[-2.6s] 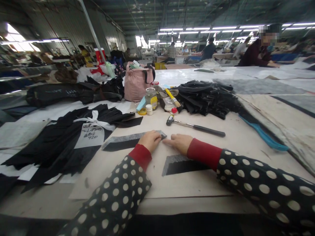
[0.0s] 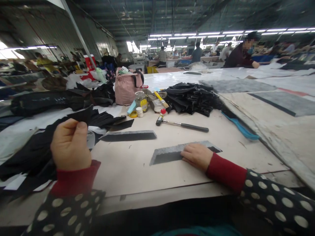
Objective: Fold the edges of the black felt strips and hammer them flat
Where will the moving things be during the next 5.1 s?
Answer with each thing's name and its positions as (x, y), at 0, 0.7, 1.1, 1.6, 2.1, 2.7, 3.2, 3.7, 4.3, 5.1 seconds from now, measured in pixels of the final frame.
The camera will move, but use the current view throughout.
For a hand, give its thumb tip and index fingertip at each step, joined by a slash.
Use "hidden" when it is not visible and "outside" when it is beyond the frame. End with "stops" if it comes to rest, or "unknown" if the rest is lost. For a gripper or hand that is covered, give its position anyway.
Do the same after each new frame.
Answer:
black felt strip with grey border: (183, 152) (183, 140) (183, 140) (183, 140) (183, 140) (183, 140) (183, 140) (183, 140) (185, 142) (182, 144)
plain black strip: hidden (162, 168) (182, 158) (183, 146) (183, 147) (183, 148) (181, 149) (180, 149) (180, 149) (174, 149)
right hand: (183, 158)/(184, 158) (182, 166)/(179, 169) (207, 155)/(204, 155) (208, 139)/(210, 143) (208, 143)/(210, 144) (206, 143)/(210, 145) (206, 145)/(211, 148) (207, 146)/(212, 149) (209, 148)/(205, 147) (215, 155)/(209, 151)

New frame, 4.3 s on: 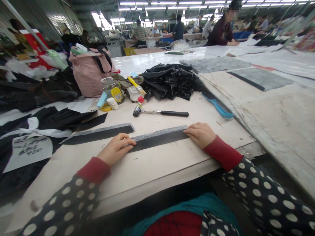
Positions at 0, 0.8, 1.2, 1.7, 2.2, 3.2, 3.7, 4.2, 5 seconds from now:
plain black strip: (159, 140) (152, 141) (154, 141) (152, 140) (152, 140) (153, 141) (153, 141) (147, 140) (149, 139)
left hand: (132, 146)/(136, 144) (188, 134)/(191, 134) (188, 135)/(193, 135) (188, 135)/(192, 134) (187, 135)/(191, 133) (189, 136)/(190, 133) (187, 132)/(187, 133) (184, 133)/(182, 122) (179, 129)/(183, 128)
right hand: (187, 134)/(184, 133) (193, 141)/(188, 137) (205, 130)/(201, 130) (194, 129)/(195, 132) (197, 133)/(191, 131) (195, 136)/(191, 136) (199, 139)/(194, 138) (195, 129)/(191, 131) (192, 128)/(187, 127)

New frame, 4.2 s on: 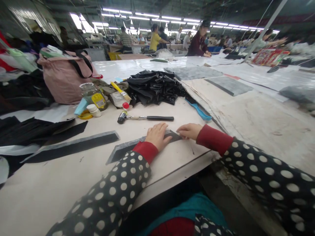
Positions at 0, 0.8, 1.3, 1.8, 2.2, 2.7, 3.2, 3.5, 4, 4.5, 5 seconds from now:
black felt strip with grey border: (141, 142) (146, 141) (146, 141) (147, 141) (161, 136) (162, 138) (159, 138) (158, 139) (155, 138) (151, 140) (147, 140)
plain black strip: (134, 147) (136, 146) (135, 147) (167, 141) (166, 139) (166, 141) (159, 142) (158, 143) (154, 144) (151, 145) (146, 145)
left hand: (171, 138)/(168, 127) (166, 133)/(169, 132) (166, 135)/(170, 135) (164, 135)/(169, 133) (162, 134)/(167, 132) (163, 135)/(167, 136) (152, 137)/(158, 134) (152, 137)/(158, 137) (144, 138)/(149, 135) (143, 139)/(148, 139) (132, 142)/(138, 136)
right hand: (181, 133)/(178, 135) (178, 132)/(173, 131) (179, 133)/(173, 135) (176, 137)/(176, 136) (178, 133)/(171, 130) (173, 138)/(170, 138) (166, 137)/(164, 134) (166, 138)/(161, 138) (159, 139)/(160, 138) (156, 140)/(153, 141) (151, 140)/(150, 139)

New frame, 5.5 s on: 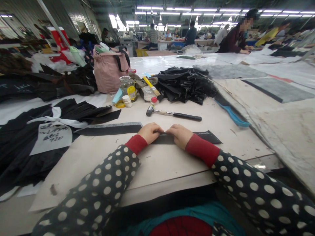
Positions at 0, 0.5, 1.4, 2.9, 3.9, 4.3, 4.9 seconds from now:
black felt strip with grey border: (170, 136) (179, 136) (190, 155) (197, 166) (201, 167) stops
plain black strip: (169, 140) (178, 139) (188, 159) (194, 168) (198, 169) stops
left hand: (158, 133)/(163, 133) (158, 135)/(163, 135) (162, 137)/(164, 124) (164, 131)/(169, 132) (171, 136)/(176, 128) (172, 135)/(176, 133) (174, 135)/(175, 137)
right hand: (175, 137)/(165, 134) (170, 137)/(167, 137) (200, 160)/(194, 154) (177, 133)/(172, 132) (184, 127)/(179, 125) (182, 131)/(178, 132) (183, 134)/(179, 135)

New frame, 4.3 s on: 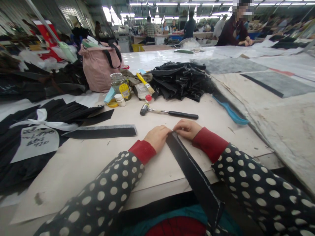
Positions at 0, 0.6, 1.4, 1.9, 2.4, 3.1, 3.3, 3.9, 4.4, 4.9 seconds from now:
black felt strip with grey border: (197, 168) (195, 170) (190, 137) (198, 139) (198, 139) (199, 139) (198, 139) (187, 139) (193, 140) (191, 140)
plain black strip: (193, 171) (192, 172) (187, 142) (198, 142) (197, 142) (198, 143) (197, 142) (187, 143) (191, 144) (191, 143)
black-handled mallet: (168, 113) (168, 113) (168, 113) (168, 113) (168, 113) (168, 113) (168, 113) (171, 114) (203, 138) (223, 148)
left hand: (167, 135)/(171, 133) (169, 136)/(170, 138) (168, 136)/(168, 136) (168, 134)/(169, 136) (164, 137)/(167, 134) (165, 136)/(167, 138) (163, 139)/(167, 139) (166, 141)/(167, 139) stops
right hand: (178, 131)/(173, 132) (179, 134)/(174, 135) (179, 137)/(176, 134) (175, 139)/(172, 136) (175, 139)/(171, 136) (174, 139)/(171, 137) (175, 140)/(172, 139) (176, 119)/(173, 116) (213, 156)/(204, 140) (238, 165)/(226, 149)

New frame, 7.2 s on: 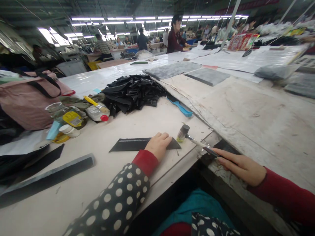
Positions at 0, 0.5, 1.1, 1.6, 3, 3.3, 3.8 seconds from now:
black-handled mallet: (204, 148) (200, 143) (201, 139) (201, 135) (197, 144) (187, 125) (177, 125)
left hand: (166, 143)/(172, 141) (166, 145)/(172, 141) (166, 145)/(172, 143) (165, 143)/(173, 139) (165, 143)/(166, 145) (165, 143)/(167, 136) (163, 143)/(164, 136)
right hand: (219, 160)/(210, 151) (216, 152)/(205, 142) (215, 148)/(204, 138) (213, 143)/(204, 134) (211, 147)/(200, 137) (196, 135)/(188, 125) (172, 137)/(175, 135)

